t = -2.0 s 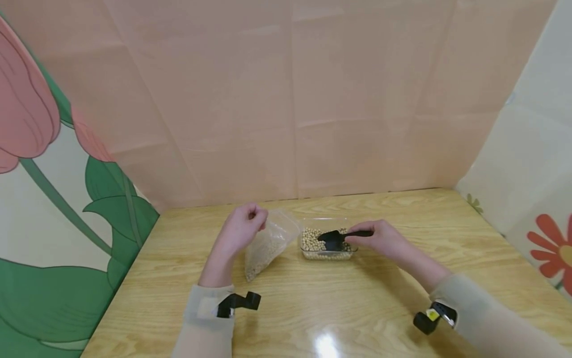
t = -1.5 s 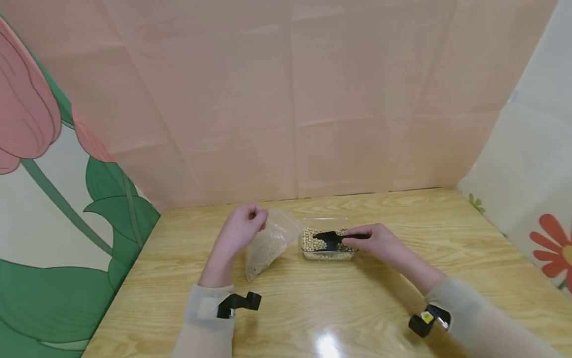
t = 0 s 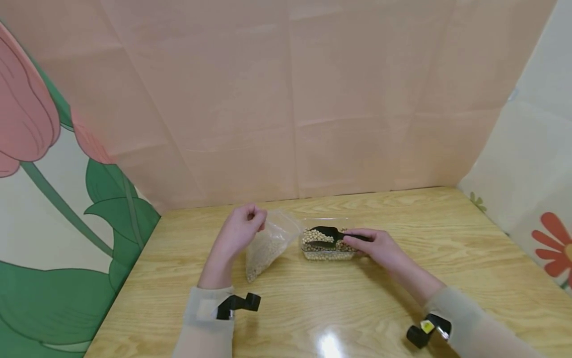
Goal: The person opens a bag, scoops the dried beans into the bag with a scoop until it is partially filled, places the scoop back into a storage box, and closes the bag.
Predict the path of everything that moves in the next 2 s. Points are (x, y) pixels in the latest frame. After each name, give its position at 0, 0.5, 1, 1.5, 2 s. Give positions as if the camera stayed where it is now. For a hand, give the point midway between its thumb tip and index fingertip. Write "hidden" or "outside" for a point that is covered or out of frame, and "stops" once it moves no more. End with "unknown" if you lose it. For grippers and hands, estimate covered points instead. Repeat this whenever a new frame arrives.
black plastic scoop: (332, 235) (335, 230) (340, 222) (339, 218) (331, 214)
right hand: (354, 236) (360, 232) (367, 227) (368, 221) (359, 216)

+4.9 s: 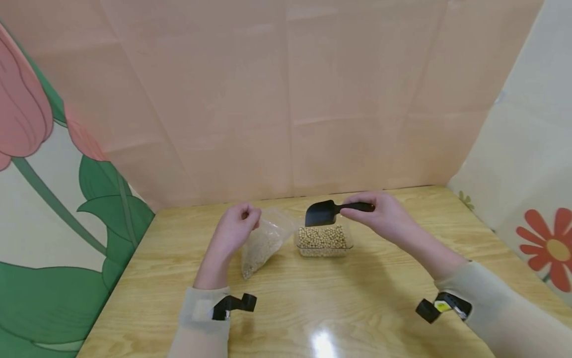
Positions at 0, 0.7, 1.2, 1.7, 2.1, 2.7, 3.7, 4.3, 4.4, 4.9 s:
black plastic scoop: (330, 211) (342, 222) (345, 226) (343, 226) (341, 230) (337, 231) (326, 234) (322, 232) (322, 232) (327, 230)
right hand: (352, 209) (363, 220) (365, 223) (360, 224) (357, 226) (353, 227) (345, 232) stops

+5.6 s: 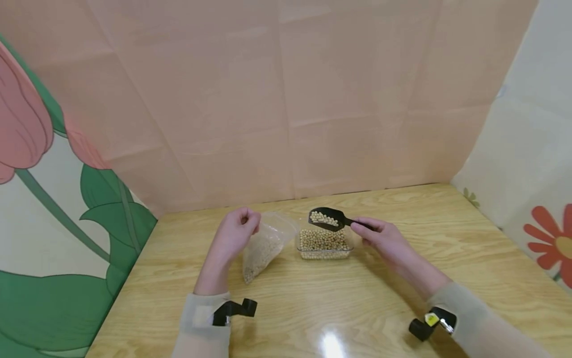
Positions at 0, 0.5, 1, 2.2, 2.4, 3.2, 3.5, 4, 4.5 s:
black plastic scoop: (334, 219) (332, 215) (321, 212) (300, 215) (300, 215) (321, 210) (335, 213) (348, 220) (350, 224)
right hand: (361, 223) (360, 217) (349, 212) (321, 214) (321, 213) (344, 209) (357, 212) (368, 217) (367, 221)

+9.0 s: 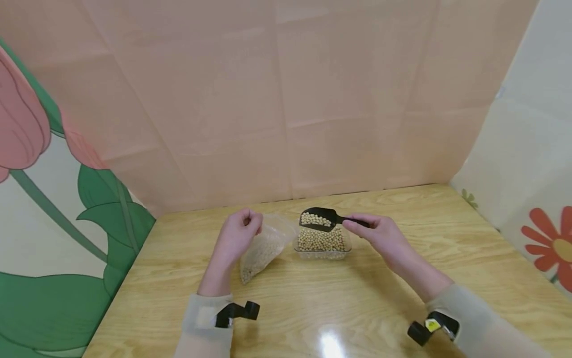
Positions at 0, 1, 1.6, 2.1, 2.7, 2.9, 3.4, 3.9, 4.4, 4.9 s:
black plastic scoop: (327, 219) (303, 219) (299, 218) (301, 217) (321, 213) (327, 215) (336, 228) (336, 238) (339, 240) (344, 238)
left hand: (270, 222) (271, 221) (270, 221) (270, 221) (263, 219) (259, 218) stops
right hand: (354, 220) (327, 218) (321, 217) (324, 215) (344, 212) (350, 215) (358, 227) (357, 237) (359, 239) (366, 236)

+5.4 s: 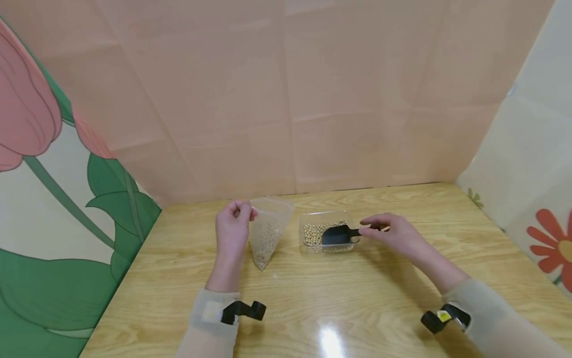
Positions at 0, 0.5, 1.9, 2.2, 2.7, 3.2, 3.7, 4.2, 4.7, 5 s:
left hand: (259, 208) (262, 208) (265, 208) (266, 207) (259, 198) (271, 191) (276, 191) (274, 193) (267, 196) (264, 199)
right hand: (370, 226) (348, 212) (291, 220) (292, 218) (293, 217) (295, 216) (298, 213) (302, 211) (307, 207) (310, 205)

